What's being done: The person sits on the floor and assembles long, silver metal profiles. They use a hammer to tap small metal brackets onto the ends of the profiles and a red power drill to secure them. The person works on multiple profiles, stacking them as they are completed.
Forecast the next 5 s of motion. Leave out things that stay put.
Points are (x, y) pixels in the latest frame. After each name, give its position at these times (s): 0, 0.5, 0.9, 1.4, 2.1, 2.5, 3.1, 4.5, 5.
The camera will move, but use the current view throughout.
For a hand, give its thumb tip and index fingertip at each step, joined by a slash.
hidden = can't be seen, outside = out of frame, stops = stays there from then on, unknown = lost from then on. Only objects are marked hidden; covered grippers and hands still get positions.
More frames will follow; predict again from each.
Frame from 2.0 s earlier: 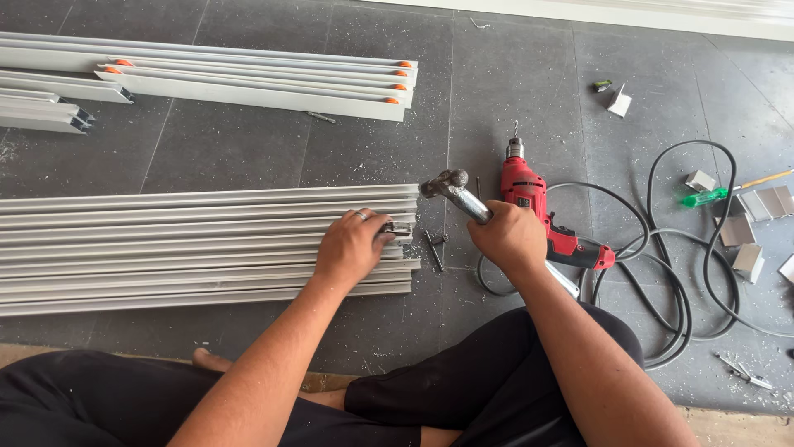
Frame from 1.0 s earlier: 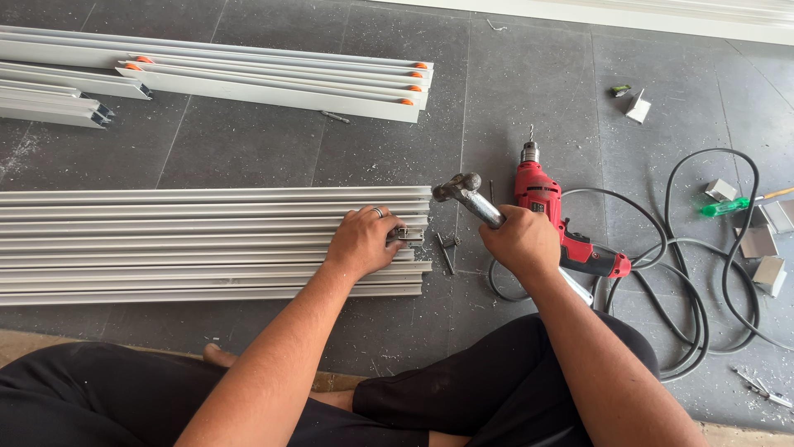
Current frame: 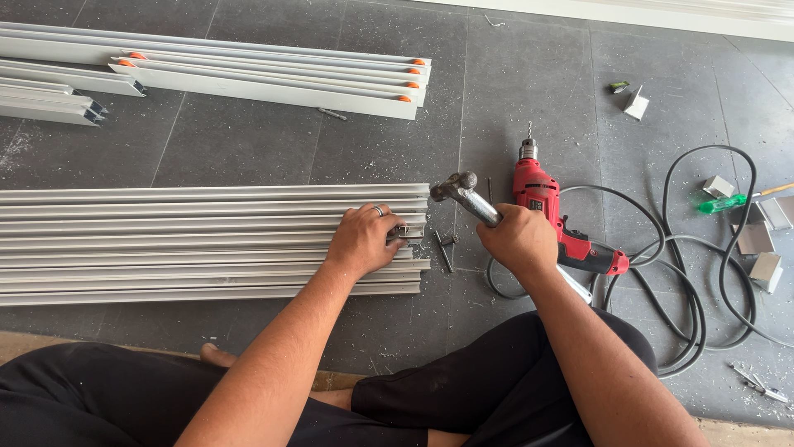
small metal bracket: (407, 232) (407, 231) (409, 233) (410, 225) (410, 217) (411, 216) (412, 215) (417, 218) (412, 200)
left hand: (403, 245)/(399, 228) (402, 244)/(401, 226) (404, 243)/(403, 228) (408, 238)/(401, 218) (404, 230)/(400, 211) (404, 229)/(401, 209) (405, 228)/(402, 209) (411, 227)/(409, 206) (404, 212)/(398, 192)
right hand: (485, 226)/(491, 222) (480, 227)/(488, 222) (475, 224)/(482, 227) (476, 230)/(487, 235) (490, 219)/(499, 222) (491, 219)/(497, 219) (491, 219)/(497, 220) (485, 217)/(497, 219) (496, 214)/(505, 218)

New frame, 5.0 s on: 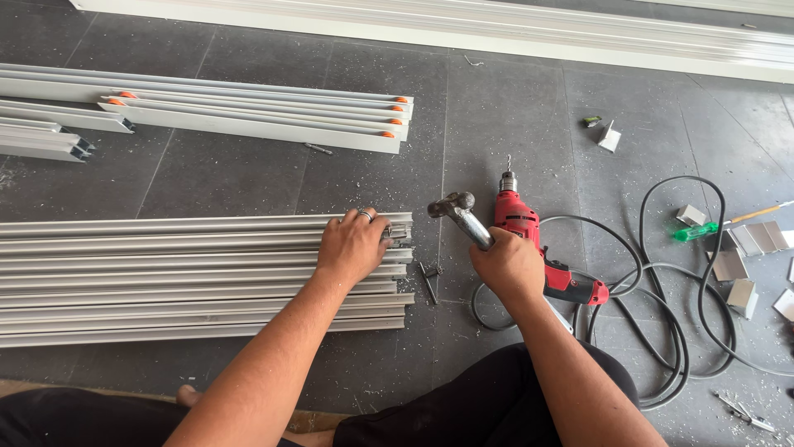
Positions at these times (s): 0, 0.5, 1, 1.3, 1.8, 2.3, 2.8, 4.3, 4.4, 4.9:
ball-peen hammer with metal handle: (488, 245) (488, 245) (486, 244) (486, 245) (483, 248) (469, 235) (474, 241) stops
small metal bracket: (396, 232) (397, 231) (398, 229) (398, 230) (399, 231) (400, 230) (401, 232) (417, 232) (408, 216) (393, 209)
left hand: (389, 244)/(382, 224) (390, 244)/(384, 225) (393, 244)/(387, 224) (392, 243)/(387, 223) (393, 244)/(387, 225) (394, 242)/(391, 221) (395, 242)/(393, 221) (409, 241)/(399, 216) (404, 220)/(391, 214) (389, 215)/(383, 205)
right hand: (478, 246)/(487, 249) (476, 247)/(484, 247) (477, 247)/(482, 247) (477, 248)/(483, 249) (470, 251)/(480, 251) (446, 231)/(463, 208) (452, 237)/(464, 223) (455, 236)/(470, 231) stops

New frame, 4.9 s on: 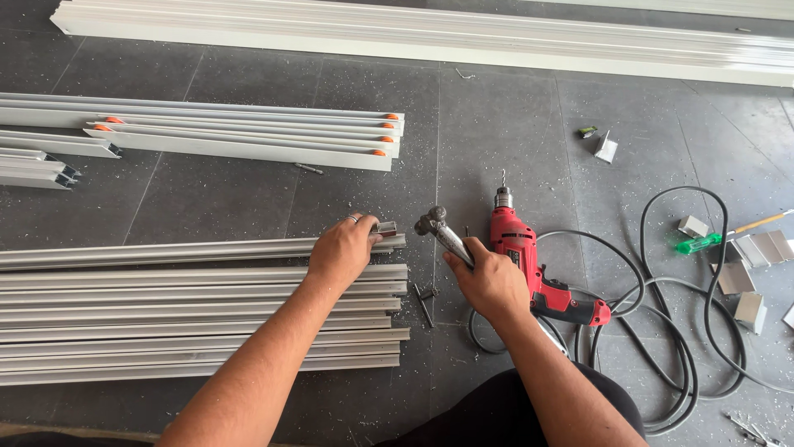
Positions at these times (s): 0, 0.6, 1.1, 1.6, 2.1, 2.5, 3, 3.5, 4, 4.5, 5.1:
ball-peen hammer with metal handle: (471, 262) (469, 262) (468, 261) (467, 261) (466, 263) (464, 256) (455, 251) (446, 255) (436, 241) (438, 253) (441, 254)
small metal bracket: (383, 228) (385, 236) (392, 236) (392, 235) (391, 235) (390, 237) (391, 240) (401, 244) (404, 242) (363, 231) (366, 240)
long silver metal profile: (203, 250) (208, 249) (214, 249) (217, 246) (218, 247) (214, 247) (207, 251) (213, 252) (211, 253) (200, 259) (193, 261)
left hand: (379, 235)/(372, 224) (379, 247)/(376, 232) (388, 250)/(386, 231) (390, 249)/(387, 231) (390, 250)/(388, 230) (390, 250)/(388, 233) (391, 251)/(387, 236) (400, 252)/(396, 234) (402, 250)/(398, 235) (365, 245)/(347, 216) (343, 255)/(340, 255)
right hand: (446, 255)/(463, 250) (443, 255)/(461, 253) (443, 255)/(460, 252) (441, 256)/(459, 253) (440, 258)/(458, 257) (441, 249)/(455, 235) (440, 251)/(453, 237) (444, 270)/(450, 236) (426, 249)/(430, 221) (424, 258)/(427, 238) (367, 381)/(352, 329)

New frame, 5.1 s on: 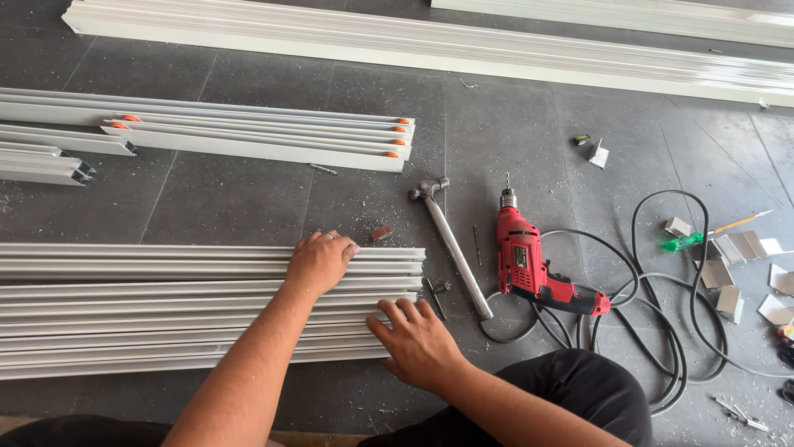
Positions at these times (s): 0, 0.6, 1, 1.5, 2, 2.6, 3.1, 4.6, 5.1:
red corded power drill: (521, 253) (523, 249) (526, 249) (573, 249) (468, 342) (463, 348) (431, 348) (411, 338) (448, 318)
left hand: (356, 249)/(351, 249) (363, 276)/(338, 240) (363, 277)/(339, 243) (367, 278)/(344, 246) (373, 285)/(349, 249) (374, 288)/(351, 252) (377, 290)/(355, 254) stops
right hand: (385, 368)/(371, 318) (512, 291)/(504, 241) (521, 286)/(533, 229) (580, 288)/(586, 225) (506, 394)/(468, 313) (504, 395)/(468, 317) (469, 395)/(444, 325) (477, 361)/(419, 348) (497, 359)/(452, 298)

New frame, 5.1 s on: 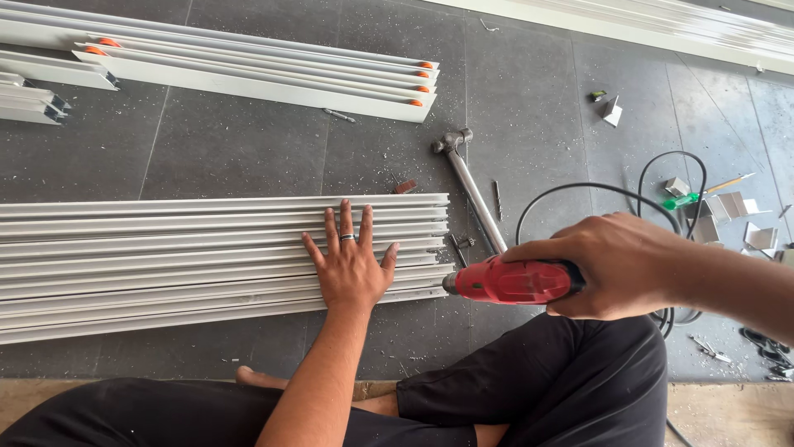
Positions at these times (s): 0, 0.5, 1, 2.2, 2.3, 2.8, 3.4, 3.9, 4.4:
red corded power drill: (517, 281) (513, 275) (508, 272) (494, 278) (494, 284) (492, 285) (488, 287) (473, 283) (525, 241)
right hand: (551, 315)/(498, 257) (544, 313)/(494, 256) (542, 305)/(489, 254) (539, 307)/(468, 281) (529, 309)/(469, 272) (529, 325)/(475, 266) (539, 307)/(460, 271) (515, 303)/(457, 274) (550, 277)/(511, 219)

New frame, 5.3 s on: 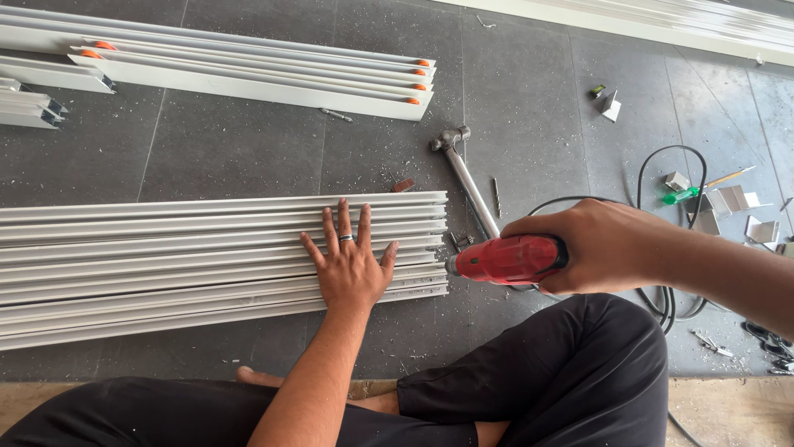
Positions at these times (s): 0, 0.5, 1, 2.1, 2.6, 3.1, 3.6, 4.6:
red corded power drill: (511, 260) (500, 265) (483, 266) (496, 250) (488, 249) (479, 259) (475, 257) (470, 258)
right hand: (543, 294)/(497, 238) (544, 280)/(477, 251) (535, 271)/(462, 261) (527, 287)/(478, 231) (519, 278)/(469, 229) (535, 274)/(455, 254) (536, 260)/(454, 259) (513, 262)/(447, 251)

